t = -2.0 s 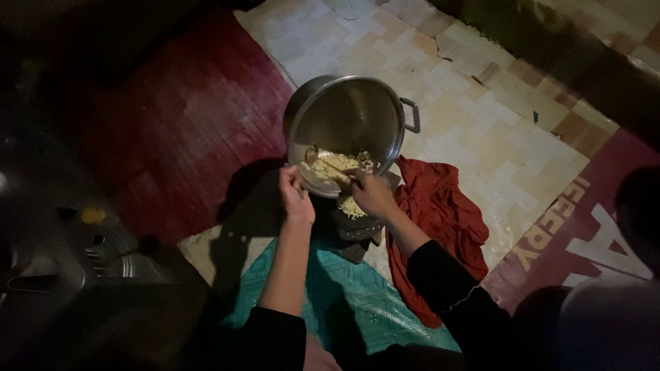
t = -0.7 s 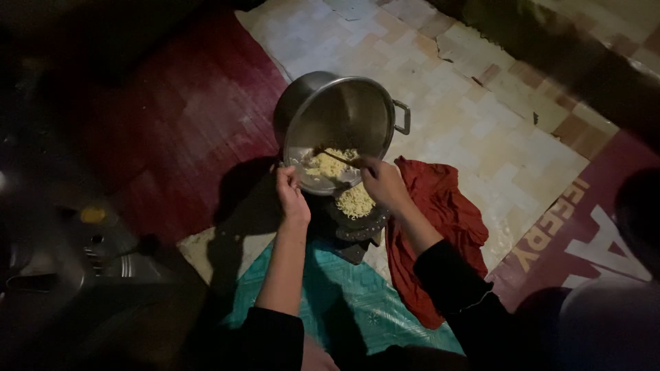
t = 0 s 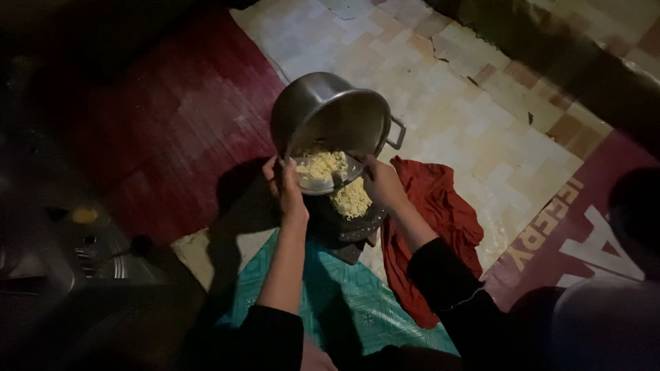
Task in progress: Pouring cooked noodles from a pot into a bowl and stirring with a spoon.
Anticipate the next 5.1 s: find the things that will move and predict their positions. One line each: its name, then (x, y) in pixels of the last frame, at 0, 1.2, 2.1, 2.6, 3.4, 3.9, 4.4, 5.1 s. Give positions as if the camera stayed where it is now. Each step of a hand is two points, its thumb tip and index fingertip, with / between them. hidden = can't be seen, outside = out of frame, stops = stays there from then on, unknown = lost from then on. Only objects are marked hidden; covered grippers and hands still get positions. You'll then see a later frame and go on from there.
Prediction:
metal spoon: (349, 154) (360, 155) (362, 161) (362, 175) (368, 179) (370, 187) stops
right hand: (363, 174)/(361, 160) (376, 181)/(371, 156) (380, 174)/(382, 178) (388, 185)/(396, 203) (399, 188)/(403, 202) stops

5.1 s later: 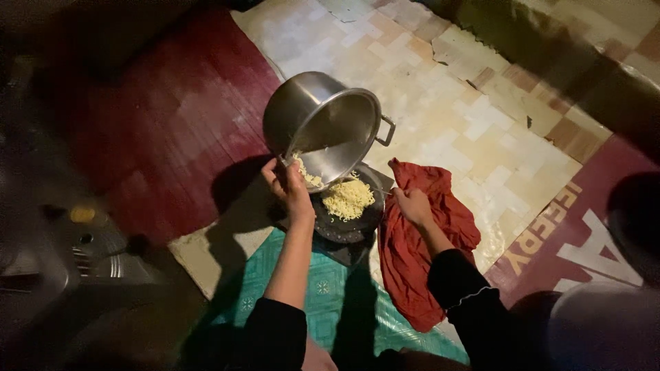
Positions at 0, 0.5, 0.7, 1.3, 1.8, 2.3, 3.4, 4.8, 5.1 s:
stainless steel pot: (322, 129) (323, 128) (322, 129) (321, 130) (320, 129) (317, 131) (312, 132) (323, 139) (329, 141)
metal spoon: (368, 185) (370, 185) (368, 190) (368, 188) (363, 194) (359, 199) (370, 203) (344, 168) (350, 166)
left hand: (293, 162)/(281, 160) (294, 162)/(281, 160) (293, 162)/(279, 160) (292, 164)/(279, 162) (291, 162)/(281, 162) (287, 161)/(277, 160) (283, 157)/(270, 157) (297, 162)/(286, 163) (305, 161)/(308, 172)
right hand: (395, 187)/(405, 202) (398, 187)/(408, 203) (396, 191)/(403, 206) (395, 189)/(405, 203) (395, 192)/(405, 203) (387, 195)/(397, 202) (388, 193)/(399, 199) (370, 177)/(368, 183) (367, 176)/(365, 181)

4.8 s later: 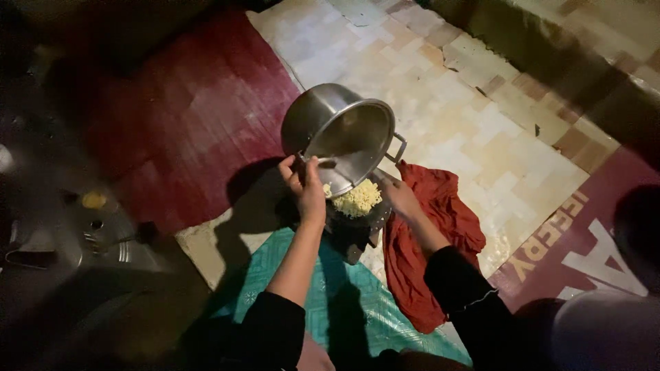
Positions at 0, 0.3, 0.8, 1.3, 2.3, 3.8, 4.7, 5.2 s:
stainless steel pot: (338, 138) (345, 140) (345, 140) (348, 137) (348, 131) (324, 127) (350, 97) (367, 105)
metal spoon: (357, 168) (364, 166) (360, 167) (372, 144) (361, 149) (345, 163) (369, 161) (366, 151)
left hand: (311, 159)/(300, 159) (319, 158)/(321, 170) (319, 159)/(321, 166) (318, 160)/(322, 171) (304, 159)/(308, 173) (282, 156)/(275, 157) (301, 131)/(290, 129) (316, 137)/(301, 133)
right hand: (382, 179)/(380, 185) (379, 177)/(377, 182) (381, 175)/(380, 182) (386, 183)/(387, 160) (378, 178)/(375, 159) (380, 185)/(372, 166) (402, 200)/(398, 165) (395, 188)/(390, 165)

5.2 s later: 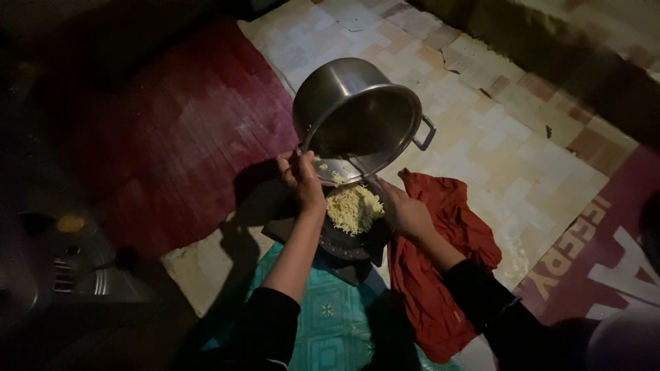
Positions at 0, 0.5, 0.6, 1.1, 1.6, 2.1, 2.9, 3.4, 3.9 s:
metal spoon: (357, 165) (359, 181) (362, 161) (350, 179) (351, 171) (348, 170) (368, 198) (369, 191) (365, 202)
left hand: (305, 153)/(290, 148) (304, 155)/(299, 157) (306, 156)/(286, 154) (307, 155)/(303, 155) (302, 152)/(306, 154) (304, 154)/(292, 151) (300, 155)/(307, 160) (302, 156)/(293, 147) (303, 155)/(305, 154)
right hand: (387, 202)/(381, 179) (393, 220)/(392, 186) (389, 202)/(381, 171) (384, 226)/(370, 192) (382, 211)/(372, 184) (376, 215)/(365, 178) (402, 237)/(389, 211) (408, 228)/(392, 204) (405, 235)/(385, 214)

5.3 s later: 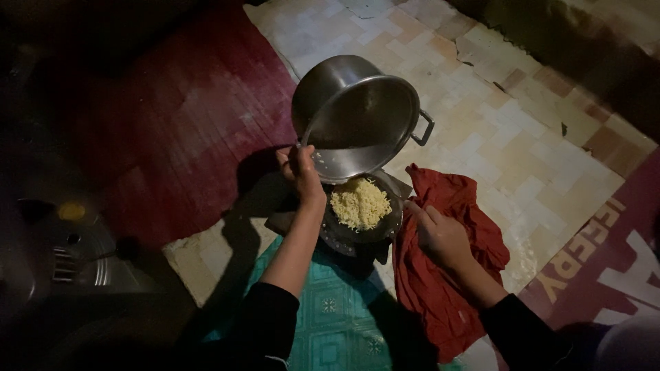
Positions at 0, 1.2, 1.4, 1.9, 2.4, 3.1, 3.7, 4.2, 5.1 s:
stainless steel pot: (356, 117) (362, 120) (360, 119) (361, 121) (360, 122) (358, 122) (360, 126) (364, 119) (373, 119)
metal spoon: (385, 191) (367, 202) (368, 206) (372, 202) (380, 198) (382, 194) (395, 136) (390, 150) (379, 149)
left hand: (306, 145)/(282, 144) (310, 145)/(302, 145) (308, 145)/(301, 151) (310, 143)/(303, 150) (305, 142)/(302, 149) (306, 144)/(301, 138) (316, 147)/(313, 157) (320, 147)/(319, 168) (316, 148)/(314, 167)
right hand: (425, 225)/(408, 201) (402, 224)/(381, 205) (412, 234)/(390, 213) (408, 222)/(386, 204) (422, 223)/(400, 205) (425, 219)/(405, 201) (407, 171)/(411, 149) (408, 175)/(408, 159) (405, 181)/(403, 167)

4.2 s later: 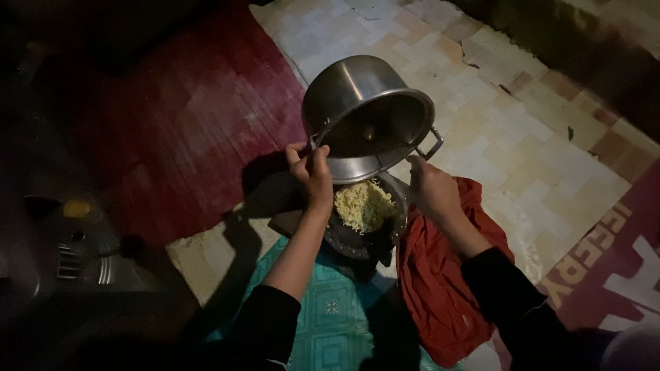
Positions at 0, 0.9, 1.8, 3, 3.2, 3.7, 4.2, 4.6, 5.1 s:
stainless steel pot: (367, 118) (376, 119) (379, 117) (381, 118) (381, 120) (379, 120) (370, 119) (369, 118) (362, 119)
metal spoon: (393, 149) (382, 149) (378, 165) (392, 167) (388, 180) (386, 173) (381, 187) (371, 185) (370, 190)
left hand: (323, 147)/(322, 168) (320, 148)/(317, 167) (315, 149)/(311, 170) (321, 152)/(319, 173) (321, 151)/(321, 175) (324, 152)/(317, 172) (316, 151)/(312, 162) (316, 149)/(308, 157) (314, 148)/(305, 154)
right hand: (412, 174)/(411, 158) (408, 180)/(406, 166) (406, 186)/(400, 169) (423, 202)/(417, 180) (432, 207)/(422, 192) (426, 204)/(417, 183) (423, 213)/(412, 190) (415, 210)/(402, 193) (411, 218)/(397, 198)

